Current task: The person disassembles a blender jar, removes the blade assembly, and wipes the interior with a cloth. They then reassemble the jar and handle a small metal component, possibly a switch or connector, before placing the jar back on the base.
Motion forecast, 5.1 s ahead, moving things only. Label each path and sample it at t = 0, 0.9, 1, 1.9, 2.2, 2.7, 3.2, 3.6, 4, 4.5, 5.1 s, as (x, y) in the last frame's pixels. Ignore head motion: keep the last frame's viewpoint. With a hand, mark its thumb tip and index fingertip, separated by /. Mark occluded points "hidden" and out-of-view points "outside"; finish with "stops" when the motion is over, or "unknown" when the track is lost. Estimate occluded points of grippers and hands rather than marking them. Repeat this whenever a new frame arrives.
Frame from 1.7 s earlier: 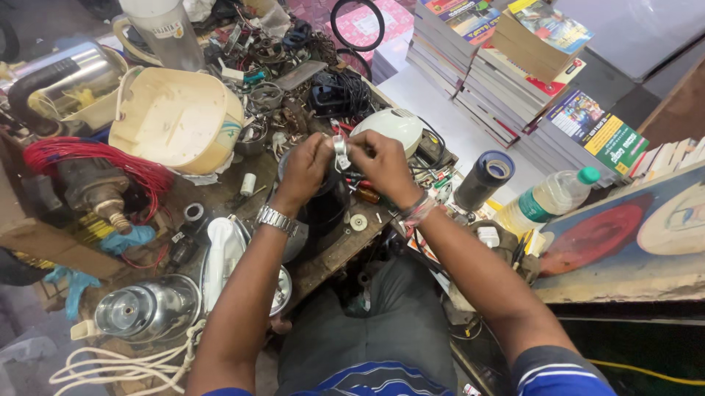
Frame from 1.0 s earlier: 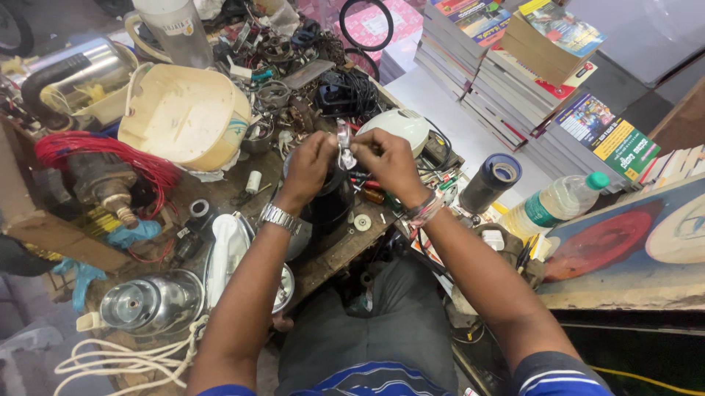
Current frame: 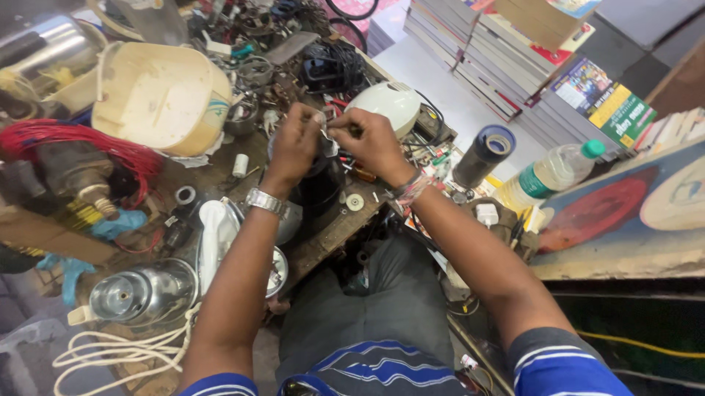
metal blender blade assembly: (324, 126) (321, 121) (324, 114) (331, 124) (332, 123) (335, 121) (340, 124) (334, 119) (335, 122) (325, 123) (319, 127)
small oil bottle with red nozzle: hidden (394, 151) (394, 151) hidden hidden hidden hidden (396, 152) (402, 150) (387, 91) (350, 102)
left hand: (319, 119)/(315, 121) (313, 108)/(312, 126) (314, 106)/(312, 125) (321, 118)/(320, 122) (324, 120)/(323, 122) (326, 119)/(324, 122) (331, 127)/(328, 127) (329, 121)/(325, 119) (328, 116)/(326, 117) (314, 106)/(319, 116) (314, 109)/(317, 119)
right hand: (332, 133)/(334, 126) (417, 146)/(422, 144) (415, 148)/(421, 148) (353, 128)/(346, 117) (349, 126)/(345, 118) (347, 126)/(342, 121) (368, 132)/(368, 128) (393, 160)/(404, 149) (388, 152)/(404, 136) (391, 90)/(388, 74) (347, 105)/(349, 91)

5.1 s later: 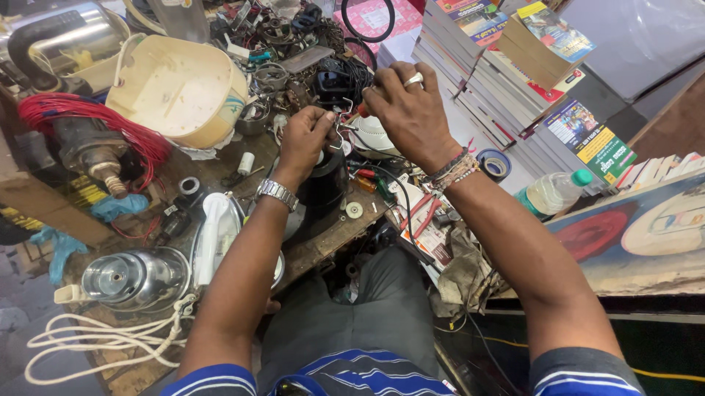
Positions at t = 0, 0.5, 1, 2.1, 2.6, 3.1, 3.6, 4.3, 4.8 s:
metal blender blade assembly: (338, 126) (340, 124) (347, 118) (23, 258) (181, 265) (325, 247) (330, 243) hidden hidden
small oil bottle with red nozzle: (368, 108) (369, 108) (411, 163) (397, 170) stops
steel blender jar with cream handle: (134, 278) (134, 278) hidden (127, 290) (289, 239) (326, 237) (313, 245) (300, 279) (293, 289)
left hand: (336, 109)/(337, 119) (334, 110)/(335, 119) (343, 104)/(342, 109) outside/(6, 246) (160, 269)/(162, 256) (316, 247)/(312, 241) (310, 255)/(319, 233) (301, 291)/(308, 264) (304, 289)/(309, 264)
right hand: (369, 107)/(373, 94) (368, 107)/(374, 93) (405, 166)/(419, 145) (83, 306)/(44, 286) (276, 232)/(264, 214) (354, 224)/(327, 218) (354, 218)/(327, 216) (355, 294)/(343, 244) (359, 303)/(351, 270)

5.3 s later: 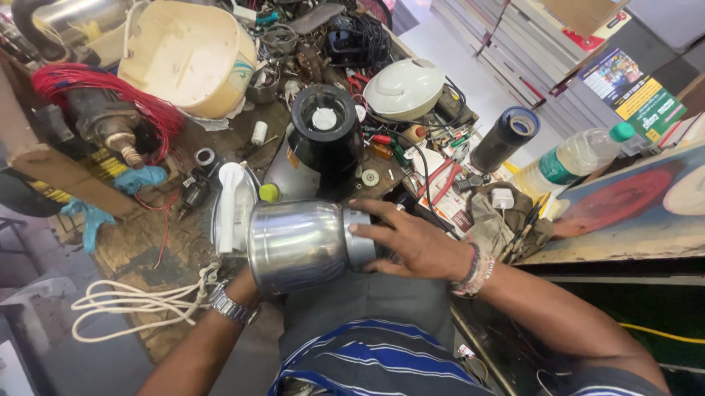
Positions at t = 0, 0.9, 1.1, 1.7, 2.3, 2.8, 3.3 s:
steel blender jar with cream handle: (306, 245) (293, 234) (289, 230) (300, 233) (301, 227) (302, 228) (308, 224)
round off-white plastic coupler: (369, 177) (369, 177) (369, 177) (377, 170) (385, 156) (346, 212) (353, 207)
left hand: (317, 251)/(324, 227) (286, 220)/(295, 200) (285, 215)/(294, 195) (298, 215)/(310, 198) (304, 210)/(318, 193) (309, 205)/(323, 190) (295, 208)/(315, 195)
right hand: (375, 268)/(355, 222) (390, 177)/(391, 177) (371, 180)/(372, 173) (379, 167)/(385, 157) (383, 158)/(384, 149) (347, 223)/(334, 201) (367, 224)/(356, 207)

